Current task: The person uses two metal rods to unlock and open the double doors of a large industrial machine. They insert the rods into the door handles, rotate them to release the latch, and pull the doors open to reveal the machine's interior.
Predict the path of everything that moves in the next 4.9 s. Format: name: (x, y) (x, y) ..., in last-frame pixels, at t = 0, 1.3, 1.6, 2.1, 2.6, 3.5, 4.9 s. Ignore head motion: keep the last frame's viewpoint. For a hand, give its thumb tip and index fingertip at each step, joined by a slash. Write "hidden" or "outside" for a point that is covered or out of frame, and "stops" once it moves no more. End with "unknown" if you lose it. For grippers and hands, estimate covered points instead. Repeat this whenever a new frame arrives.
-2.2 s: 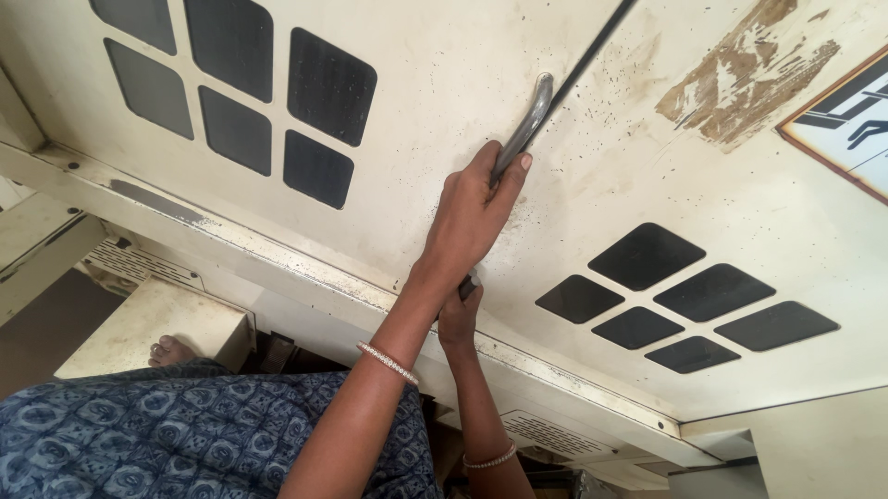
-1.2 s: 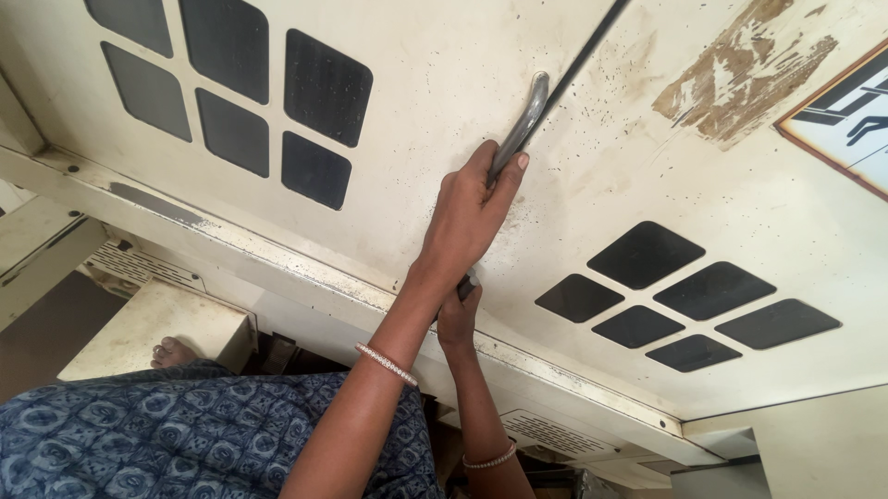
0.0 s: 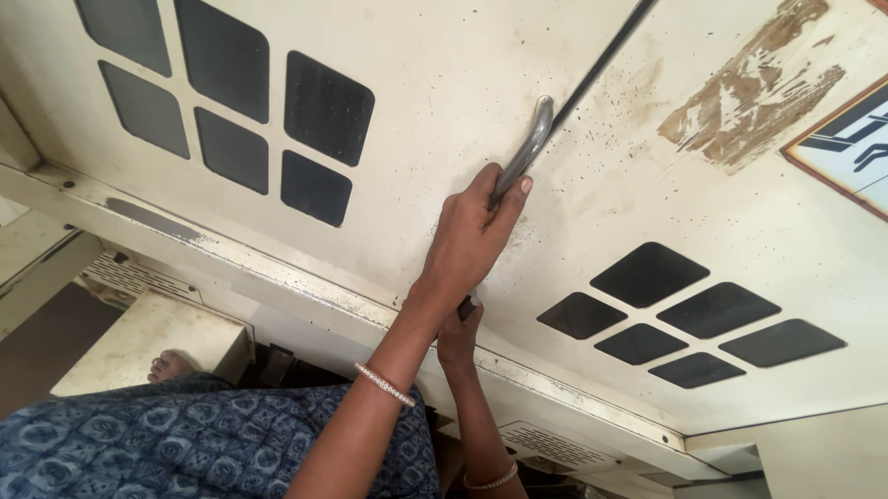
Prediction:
cream sliding door with six windows and long handle: (343, 136) (345, 137) (344, 136) (345, 136) (345, 138) (375, 109) (373, 106)

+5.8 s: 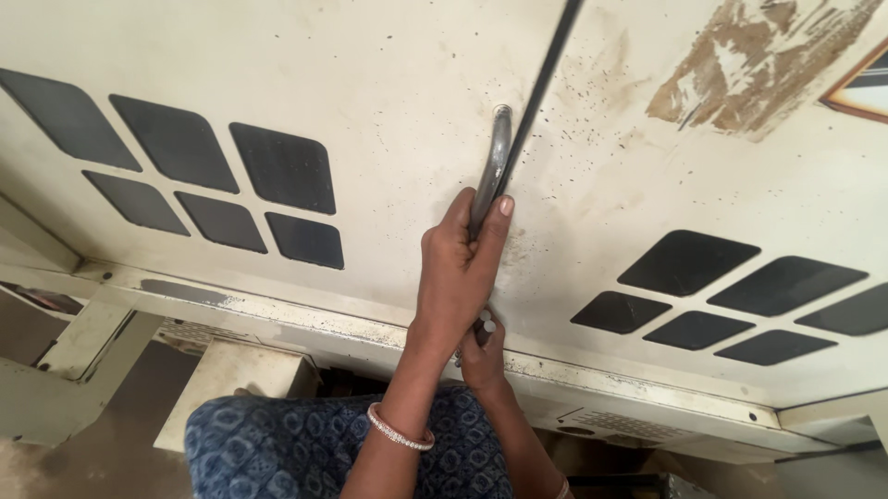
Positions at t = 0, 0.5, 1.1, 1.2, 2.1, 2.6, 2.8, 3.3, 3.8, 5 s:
cream sliding door with six windows and long handle: (298, 169) (290, 175) (286, 175) (284, 175) stops

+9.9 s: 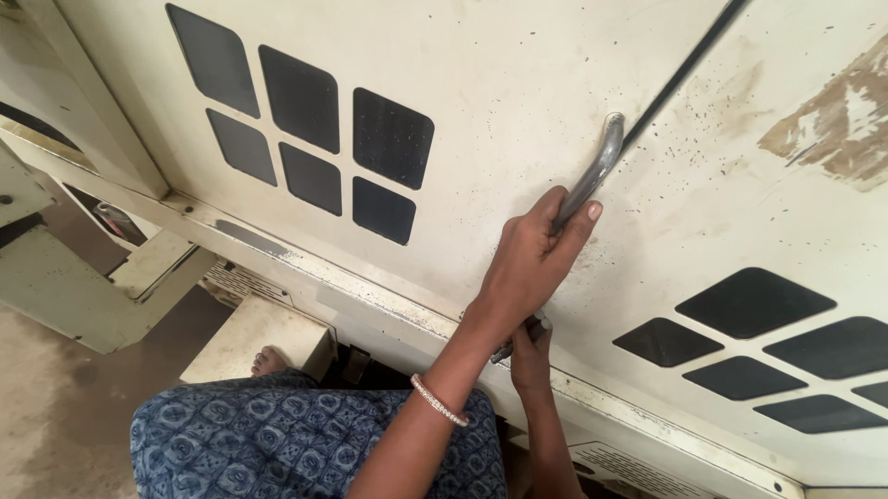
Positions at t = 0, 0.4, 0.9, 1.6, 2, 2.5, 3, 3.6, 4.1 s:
right hand: (512, 313)/(506, 324) (511, 315)/(504, 316) (505, 310)/(502, 300) (505, 303)/(503, 302) (503, 304)/(500, 299) (506, 303)/(502, 299) (504, 302)/(500, 306) stops

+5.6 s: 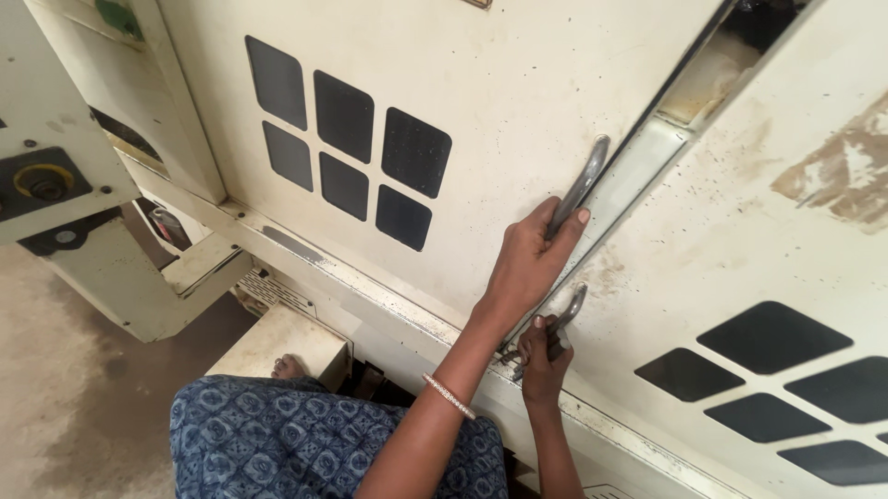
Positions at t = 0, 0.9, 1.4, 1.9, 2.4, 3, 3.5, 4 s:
cream sliding door with warning stickers and tape residue: (780, 273) (780, 273) (780, 273) (780, 273) (780, 273) (830, 296) (832, 309) (871, 324)
short dark metal rod: (547, 348) (538, 352) (537, 357) (536, 358) (534, 358) (558, 338) (556, 341) (567, 350)
right hand: (537, 318)/(532, 337) (531, 317)/(529, 339) (531, 318)/(527, 338) (530, 318)/(527, 339) (541, 318)/(527, 341) (565, 292)/(550, 320) (561, 293)/(548, 324) (576, 303)/(560, 335)

